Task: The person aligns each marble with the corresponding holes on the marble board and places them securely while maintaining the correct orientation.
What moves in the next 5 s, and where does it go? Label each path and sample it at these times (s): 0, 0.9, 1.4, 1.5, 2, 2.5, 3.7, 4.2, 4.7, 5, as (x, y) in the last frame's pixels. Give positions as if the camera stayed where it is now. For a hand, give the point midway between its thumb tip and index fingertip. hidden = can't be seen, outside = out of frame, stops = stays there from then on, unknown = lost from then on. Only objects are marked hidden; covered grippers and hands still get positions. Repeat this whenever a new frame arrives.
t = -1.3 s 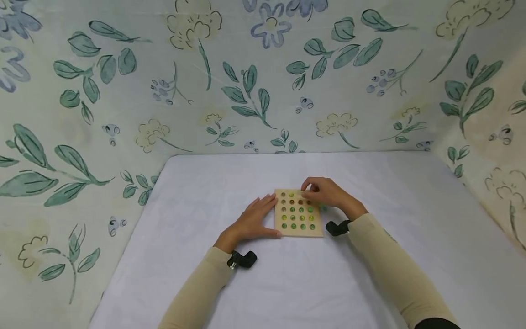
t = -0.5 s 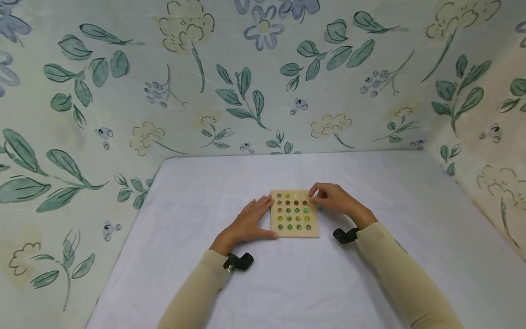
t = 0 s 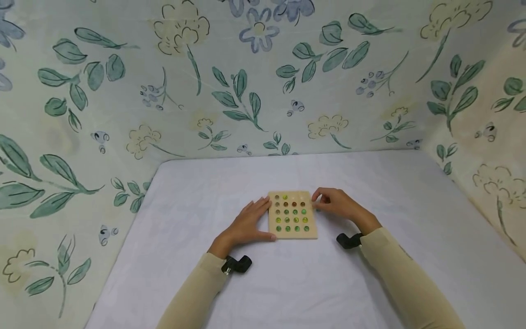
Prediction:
yellow-green glass marble: (314, 207) (314, 206) (313, 206) (313, 206) (313, 204) (313, 204) (307, 198) (298, 195) (294, 195) (293, 196)
right hand: (317, 205) (318, 207) (318, 207) (318, 207) (318, 206) (318, 205) (310, 200) (303, 197) (299, 195) (297, 195)

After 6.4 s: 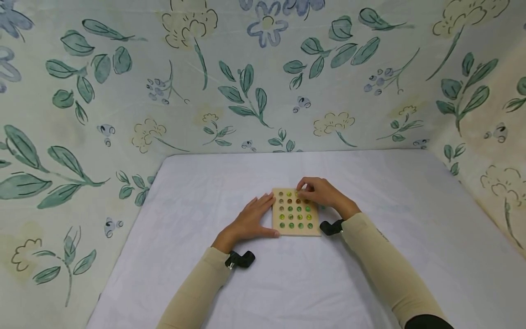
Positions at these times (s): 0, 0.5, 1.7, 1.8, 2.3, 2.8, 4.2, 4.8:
right hand: (302, 193) (305, 194) (319, 201) (320, 202) (326, 207) stops

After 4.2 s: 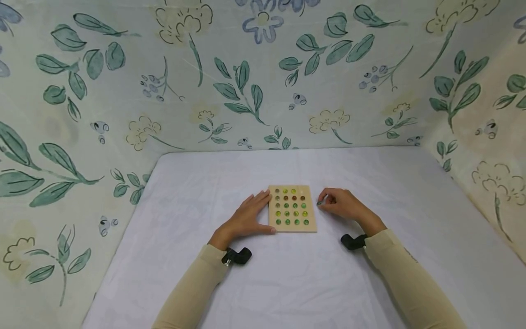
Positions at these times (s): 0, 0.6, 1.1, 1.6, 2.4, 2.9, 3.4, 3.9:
blue-green glass marble: (319, 202) (319, 202) (318, 201) (313, 196) (305, 190) stops
right hand: (324, 205) (324, 205) (323, 204) (319, 198) (310, 192) stops

